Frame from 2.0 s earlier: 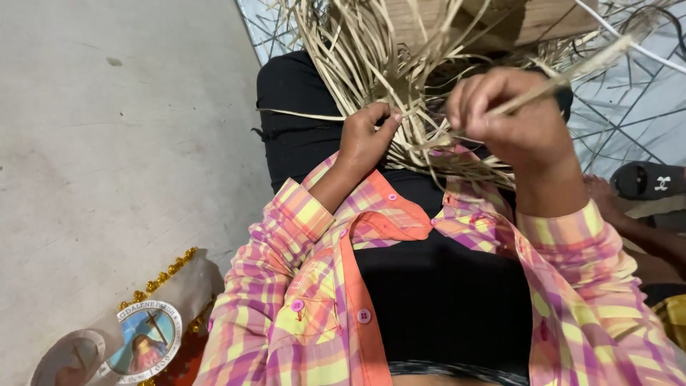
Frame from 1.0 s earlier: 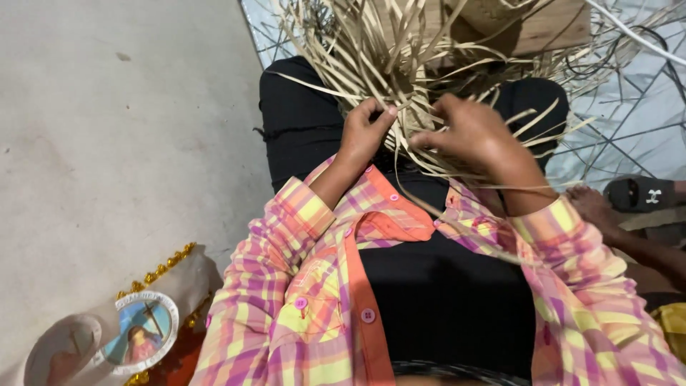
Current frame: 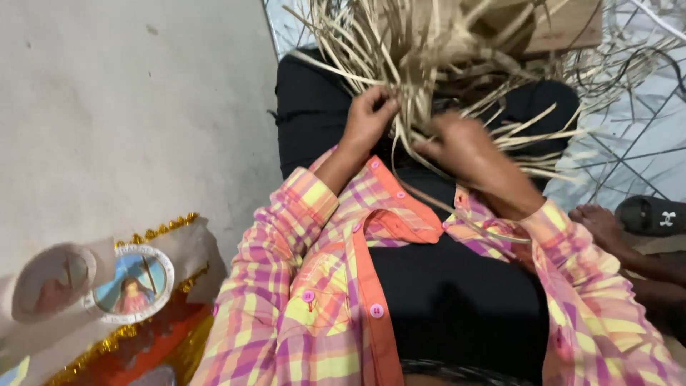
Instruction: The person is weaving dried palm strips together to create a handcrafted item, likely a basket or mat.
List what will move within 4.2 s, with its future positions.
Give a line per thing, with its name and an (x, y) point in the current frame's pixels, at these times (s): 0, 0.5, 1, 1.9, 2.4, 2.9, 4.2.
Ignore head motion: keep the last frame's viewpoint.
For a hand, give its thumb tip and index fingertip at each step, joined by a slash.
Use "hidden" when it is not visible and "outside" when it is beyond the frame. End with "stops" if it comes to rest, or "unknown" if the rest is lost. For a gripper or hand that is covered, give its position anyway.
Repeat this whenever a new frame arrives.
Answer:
partly woven palm-strip basket: (413, 86) (417, 92) (415, 96) (419, 102) (420, 101) stops
left hand: (399, 105)/(397, 104) (399, 105)/(397, 105) (407, 111)/(406, 108) (417, 119)/(420, 120) (427, 132)/(415, 126) (421, 127)/(422, 123) (423, 115)/(426, 109)
right hand: (420, 148)/(436, 137) (441, 110)/(439, 102) (413, 126)/(421, 128) (435, 135)/(425, 125) (425, 112)/(423, 110) (442, 110)/(437, 101) (451, 126)/(459, 122)

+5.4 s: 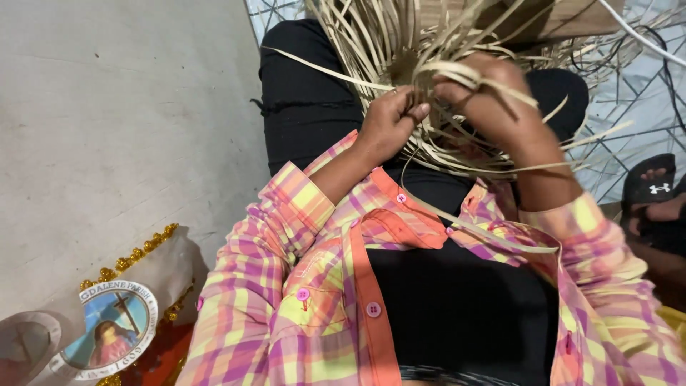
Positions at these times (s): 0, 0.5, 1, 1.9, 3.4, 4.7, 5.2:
partly woven palm-strip basket: (422, 86) (423, 86) (422, 83) (420, 84) (425, 74) (396, 75) (414, 84)
left hand: (422, 109)/(416, 114) (415, 115)/(425, 107) (424, 107)/(421, 107) (419, 104)/(418, 101) (422, 76)/(420, 79) (388, 57)/(390, 67) (406, 83)/(408, 81)
right hand: (440, 93)/(443, 78) (454, 97)/(455, 91) (447, 118)/(453, 109) (459, 97)/(451, 92) (430, 106)/(451, 89) (472, 68)/(476, 62) (476, 139)/(466, 98)

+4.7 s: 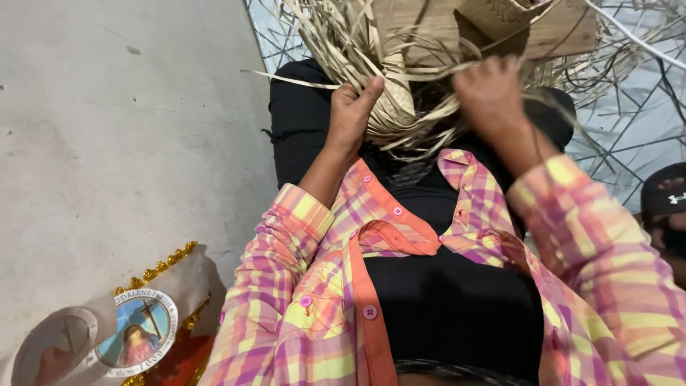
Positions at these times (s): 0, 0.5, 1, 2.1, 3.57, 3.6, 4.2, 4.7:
partly woven palm-strip basket: (392, 96) (408, 103) (402, 97) (396, 96) (405, 103) (405, 103) (402, 102) (405, 111)
left hand: (380, 82)/(384, 90) (401, 104)/(403, 101) (401, 101)/(398, 91) (390, 96)/(390, 87) (273, 29)/(276, 27) (263, 35)/(267, 29) (384, 114)/(376, 120) (390, 133)/(389, 136)
right hand: (465, 85)/(469, 79) (470, 149)/(458, 113) (405, 94)/(411, 94) (408, 97)/(407, 87) (412, 102)/(414, 101) (411, 103)/(413, 102) (406, 105)/(404, 94) (429, 130)/(432, 121)

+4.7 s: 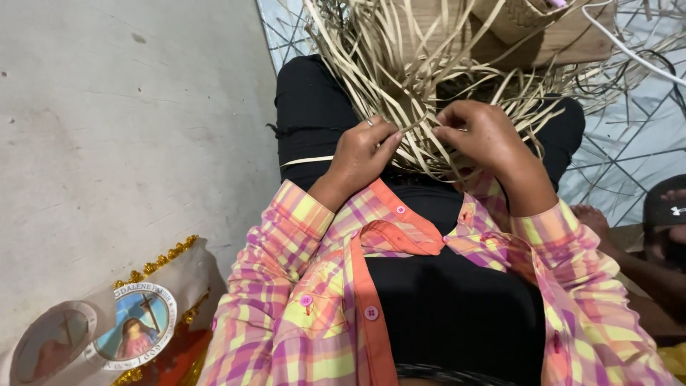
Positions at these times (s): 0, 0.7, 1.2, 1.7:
left hand: (400, 134)/(399, 137) (407, 134)/(401, 139) (412, 142)/(405, 147) (409, 148)/(406, 150)
right hand: (439, 132)/(443, 124) (440, 130)/(442, 148) (442, 119)/(442, 136) (437, 134)/(437, 141)

